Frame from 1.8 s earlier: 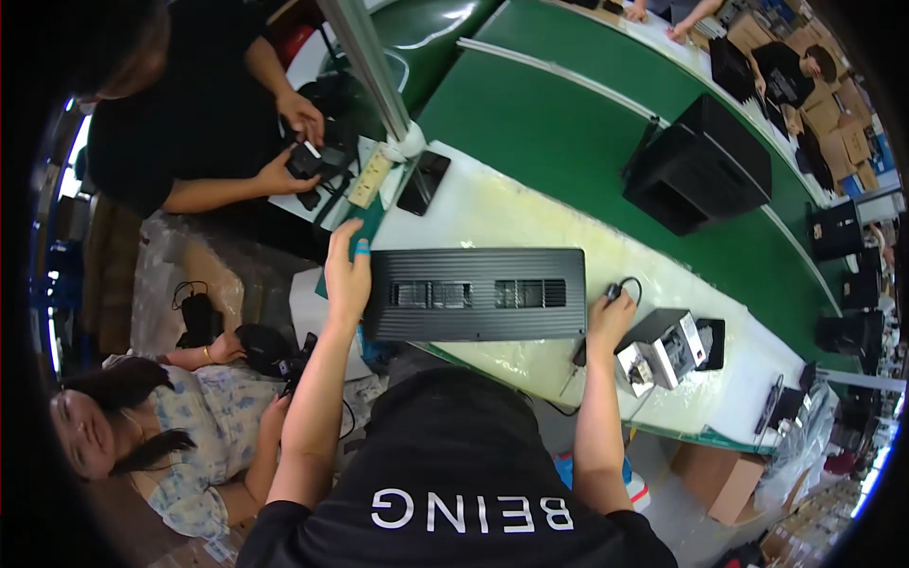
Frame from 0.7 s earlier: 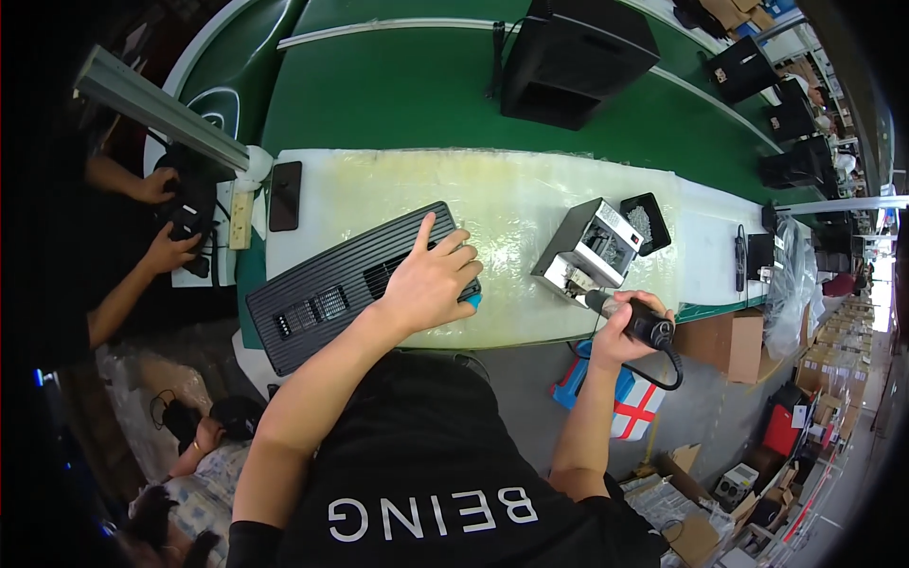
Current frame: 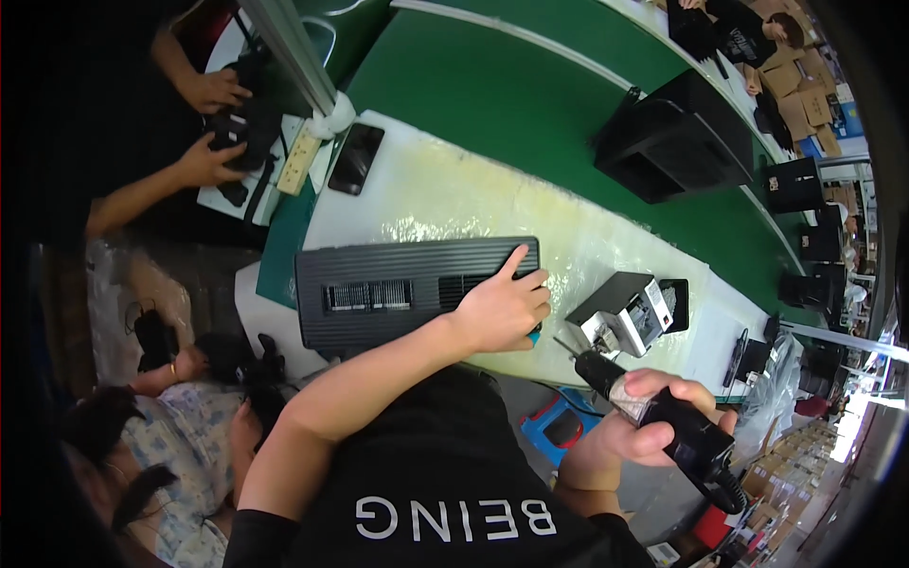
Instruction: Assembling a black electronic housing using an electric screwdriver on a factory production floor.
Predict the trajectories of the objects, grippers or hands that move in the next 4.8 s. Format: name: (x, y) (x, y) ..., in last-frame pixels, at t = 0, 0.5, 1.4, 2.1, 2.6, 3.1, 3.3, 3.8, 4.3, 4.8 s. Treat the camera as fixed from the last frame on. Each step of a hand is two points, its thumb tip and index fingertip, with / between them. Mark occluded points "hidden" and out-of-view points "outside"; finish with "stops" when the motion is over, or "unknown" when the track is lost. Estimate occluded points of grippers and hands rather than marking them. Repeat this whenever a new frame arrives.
black ribbed electronic housing: (423, 294) (427, 295) (416, 286) (423, 286) (452, 264) (445, 274) (438, 280) (438, 282) (448, 266) (494, 258)
black electric screwdriver: (656, 416) (627, 391) (529, 431) (660, 423) (649, 377) (592, 447) (540, 426) (484, 388) (544, 420) (646, 374)
left hand: (525, 337)/(537, 308) (527, 339)/(538, 311) (427, 344)/(438, 296) (427, 329)/(440, 289) (426, 325)/(450, 279) (438, 335)/(464, 285) (441, 337)/(463, 285) (447, 345)/(468, 289) (432, 326)/(455, 278) (473, 317)/(496, 272)
right hand: (670, 438)/(739, 407) (616, 416)/(698, 372) (523, 487)/(644, 406) (690, 462)/(702, 412) (653, 373)/(685, 383) (594, 498)/(687, 458) (542, 513)/(662, 443) (462, 423)/(558, 362) (495, 436)/(598, 401) (646, 364)/(677, 378)

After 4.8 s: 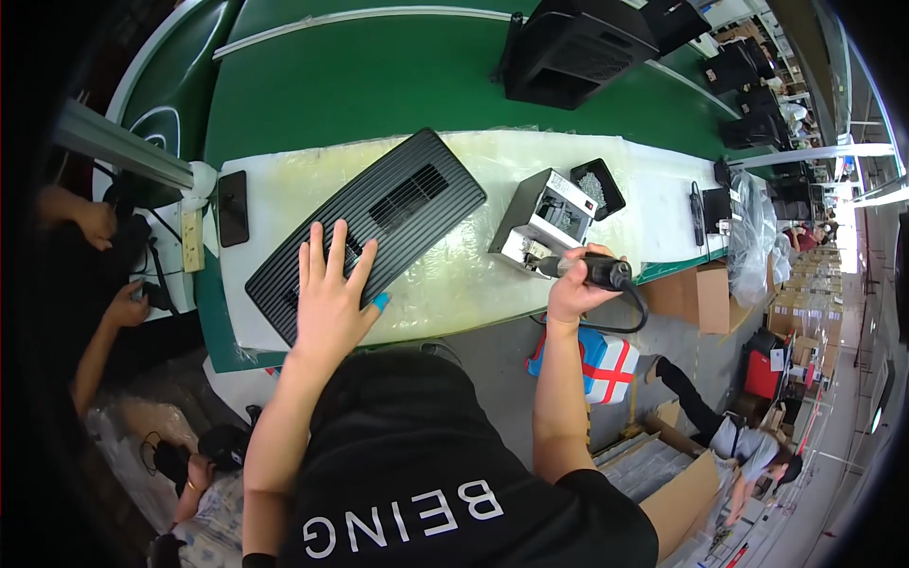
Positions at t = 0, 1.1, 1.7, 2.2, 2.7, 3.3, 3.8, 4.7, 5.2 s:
black ribbed electronic housing: (365, 233) (341, 250) (364, 251) (363, 224) (324, 261) (341, 308) (339, 274) (333, 289) (333, 289)
black electric screwdriver: (585, 270) (269, 431) (278, 436) hidden hidden (495, 291) (596, 278) (501, 137) (451, 129)
left hand: (378, 297)/(372, 245) (328, 354)/(314, 319) (346, 348)/(312, 316) (328, 318)/(289, 292) (259, 300)/(239, 289) (242, 293)/(234, 311) (413, 226)/(405, 187) (429, 232)/(424, 200) (425, 231)/(420, 205)
right hand: (579, 259)/(622, 258) (307, 488)/(247, 420) (301, 478)/(243, 409) (545, 230)/(524, 215) (506, 213)/(496, 223) (499, 262)/(487, 239) (596, 269)/(634, 261) (531, 146)/(595, 66) (451, 154)/(526, 52)

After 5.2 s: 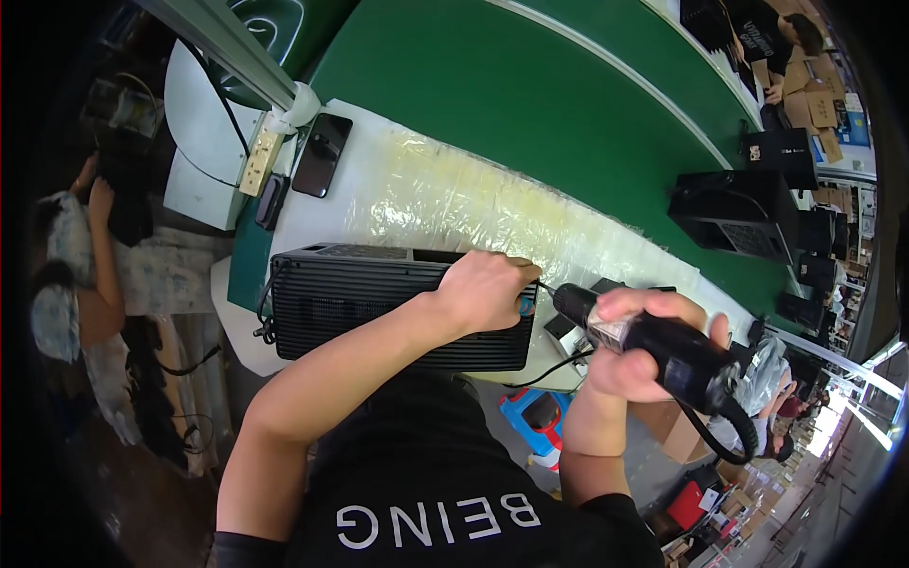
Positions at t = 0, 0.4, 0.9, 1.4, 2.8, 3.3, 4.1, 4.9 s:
black ribbed electronic housing: (403, 310) (401, 311) (419, 312) (443, 331) (455, 338) (438, 318) (450, 337) (422, 341)
black electric screwdriver: (646, 341) (637, 344) (651, 431) (617, 419) (520, 399) (634, 427) (423, 509) (330, 398)
left hand: (518, 306)/(525, 278) (514, 302)/(525, 277) (405, 297)/(409, 253) (446, 316)/(451, 279) (444, 313)/(457, 290) (339, 297)/(331, 254) (382, 318)/(373, 281) (391, 326)/(382, 283)
right hand: (641, 385)/(734, 309) (612, 376)/(700, 290) (656, 440)/(686, 423) (623, 420)/(647, 406) (465, 415)/(588, 337) (642, 430)/(669, 431) outside/(489, 507) (311, 434)/(367, 321)

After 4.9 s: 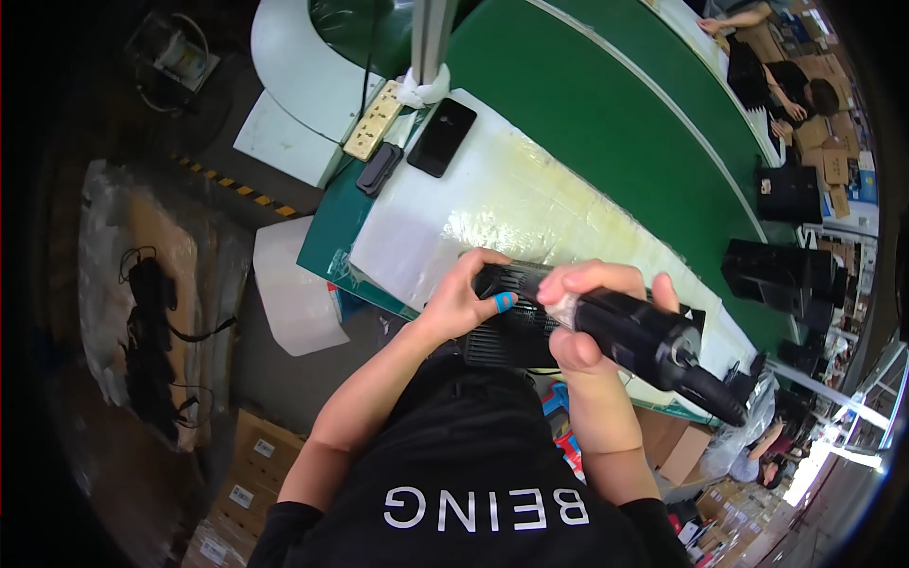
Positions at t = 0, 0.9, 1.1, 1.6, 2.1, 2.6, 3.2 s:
black ribbed electronic housing: (540, 321) (572, 306) (574, 308) (577, 311) (578, 316) (545, 327) (588, 311)
black electric screwdriver: (611, 322) (675, 398) (668, 395) (664, 403) (688, 413) (604, 309) (534, 301)
left hand: (510, 305)/(505, 264) (496, 275)/(489, 245) (497, 273)/(487, 242) (494, 275)/(484, 246) (513, 289)/(505, 259) (515, 296)/(513, 263) (494, 280)/(492, 251)
right hand: (568, 367)/(661, 257) (682, 392)/(695, 405) (676, 390)/(689, 400) (670, 399)/(686, 408) (702, 486)/(771, 397) (589, 366)/(676, 246) (488, 315)/(548, 248)

